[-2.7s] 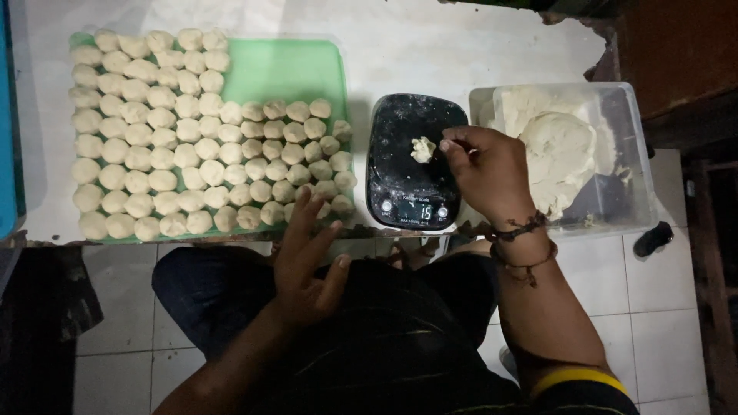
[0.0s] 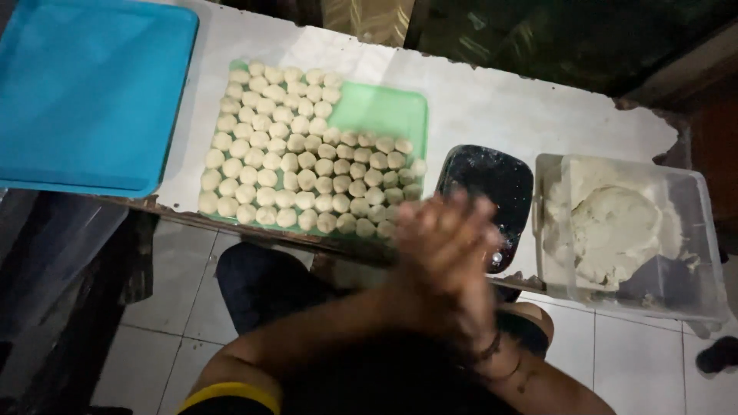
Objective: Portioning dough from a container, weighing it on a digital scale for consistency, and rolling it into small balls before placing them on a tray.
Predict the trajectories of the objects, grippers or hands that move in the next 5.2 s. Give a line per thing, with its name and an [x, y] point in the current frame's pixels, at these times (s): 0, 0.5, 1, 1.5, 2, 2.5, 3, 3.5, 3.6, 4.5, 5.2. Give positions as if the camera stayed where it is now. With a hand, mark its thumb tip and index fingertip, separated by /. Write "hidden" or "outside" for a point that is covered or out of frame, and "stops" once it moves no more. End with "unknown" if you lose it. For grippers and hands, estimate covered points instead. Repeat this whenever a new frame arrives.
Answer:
left hand: [482, 281]/[479, 209] [487, 263]/[492, 225] [459, 267]/[451, 193] [457, 310]/[458, 217] [407, 251]/[380, 157] [384, 268]/[378, 188] [378, 268]/[385, 201] [401, 268]/[412, 213] [408, 271]/[423, 218] [417, 265]/[425, 240] [420, 274]/[429, 248]
right hand: [472, 252]/[439, 233] [508, 237]/[460, 224] [453, 256]/[420, 244] [474, 217]/[435, 212] [384, 229]/[373, 225] [422, 148]/[423, 144] [424, 151]/[427, 159] [588, 253]/[593, 240] [578, 260]/[591, 255] [641, 252]/[637, 234] [597, 266]/[591, 253]

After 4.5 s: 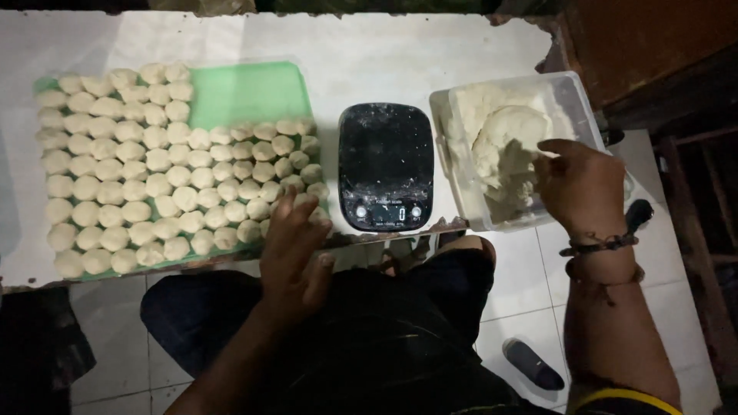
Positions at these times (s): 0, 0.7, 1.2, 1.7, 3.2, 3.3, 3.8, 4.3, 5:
right hand: [537, 165]/[531, 149] [508, 189]/[501, 178] [537, 155]/[531, 168] [500, 181]/[503, 168] [396, 158]/[395, 161] [398, 159]/[398, 165] [396, 160]/[398, 154] [402, 143]/[402, 142] [424, 112]/[413, 110]

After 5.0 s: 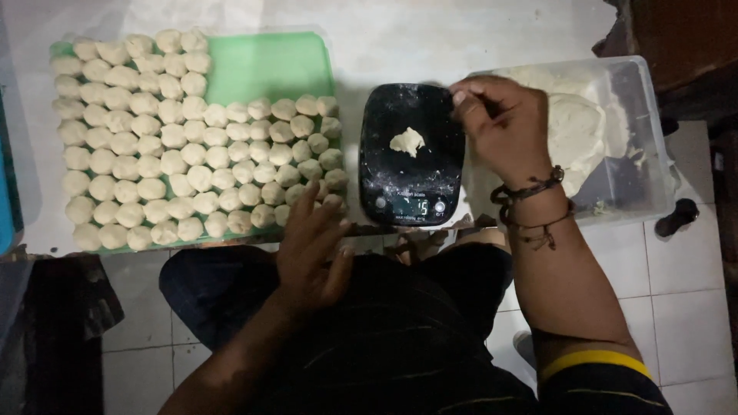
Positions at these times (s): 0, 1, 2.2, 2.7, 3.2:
left hand: [349, 248]/[348, 224] [349, 250]/[353, 229] [357, 264]/[331, 182] [393, 246]/[374, 200] [339, 305]/[322, 240]
right hand: [461, 98]/[449, 95] [444, 107]/[445, 105] [396, 215]/[356, 204] [416, 204]/[384, 189] [371, 244]/[329, 254]

